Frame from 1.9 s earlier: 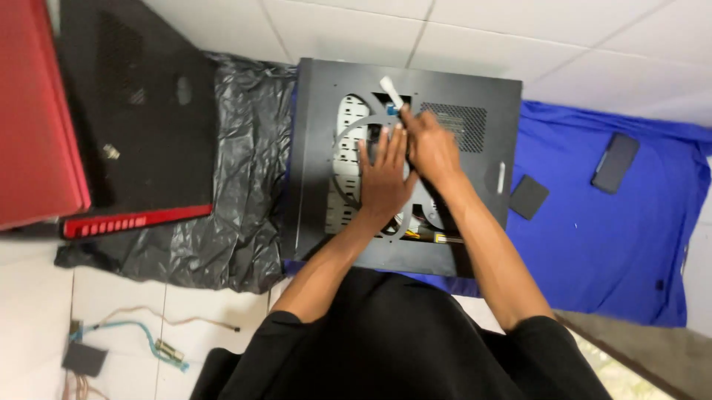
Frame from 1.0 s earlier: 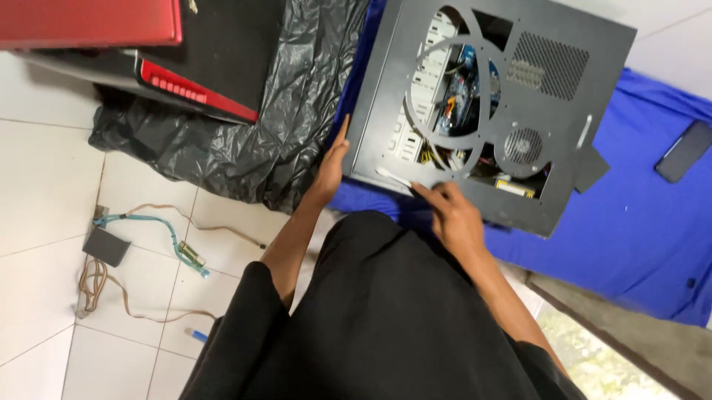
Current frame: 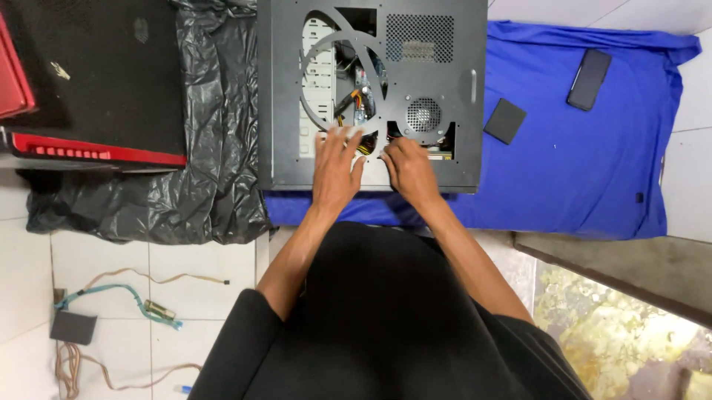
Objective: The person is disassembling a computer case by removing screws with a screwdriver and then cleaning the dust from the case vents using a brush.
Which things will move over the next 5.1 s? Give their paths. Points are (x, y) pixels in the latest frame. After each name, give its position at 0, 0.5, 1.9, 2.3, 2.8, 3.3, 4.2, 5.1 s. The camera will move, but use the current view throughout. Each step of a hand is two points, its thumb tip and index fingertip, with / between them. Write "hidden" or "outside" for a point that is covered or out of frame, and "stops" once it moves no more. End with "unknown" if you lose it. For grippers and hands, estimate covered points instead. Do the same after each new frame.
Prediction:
white toothbrush with pink handle: (379, 154) (390, 136) (413, 95) (432, 32) (441, 53) (433, 45) (456, 48) (409, 83)
left hand: (364, 157)/(361, 129) (394, 146)/(395, 144) (412, 143)/(402, 108) (412, 140)/(404, 103) stops
right hand: (382, 154)/(383, 151) (395, 131)/(391, 128) (423, 122)/(416, 101) (444, 68)/(436, 35) (458, 80)/(445, 59) (449, 75)/(437, 51) (463, 83)/(458, 57) (427, 111)/(415, 92)

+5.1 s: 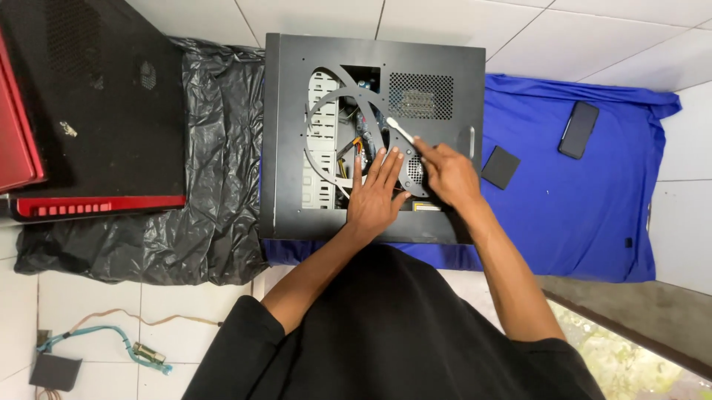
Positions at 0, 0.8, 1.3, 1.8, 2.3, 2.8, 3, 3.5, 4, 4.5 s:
white toothbrush with pink handle: (408, 137) (444, 123) (449, 112) (404, 109) (433, 147) (434, 114) (426, 108) (406, 108) (453, 125) (426, 110)
right hand: (425, 162)/(414, 145) (445, 158)/(448, 132) (458, 150)/(455, 118) (424, 133)/(409, 112) (452, 176)/(438, 157) (448, 148)/(436, 122) (437, 140)/(426, 115) (418, 142)/(407, 112) (465, 156)/(457, 127) (444, 137)/(429, 113)

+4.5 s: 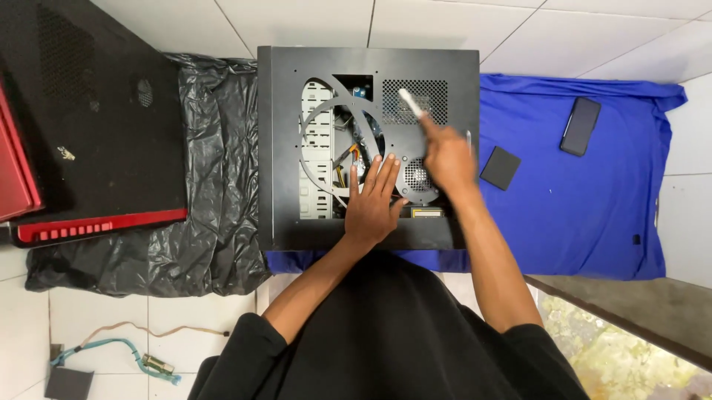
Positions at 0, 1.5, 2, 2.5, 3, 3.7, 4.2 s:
white toothbrush with pink handle: (417, 111) (388, 109) (388, 104) (420, 143) (394, 108) (427, 135) (415, 145)
left hand: (409, 198)/(399, 161) (407, 195)/(397, 162) (403, 199)/(394, 165) (403, 194)/(393, 158) (404, 196)/(394, 159) (397, 198)/(386, 163) (393, 199)/(379, 168)
right hand: (436, 137)/(420, 114) (386, 146)/(389, 114) (392, 135)/(392, 111) (431, 172)/(424, 151) (400, 134)/(394, 117) (436, 163)/(430, 141) (423, 170)/(417, 151)

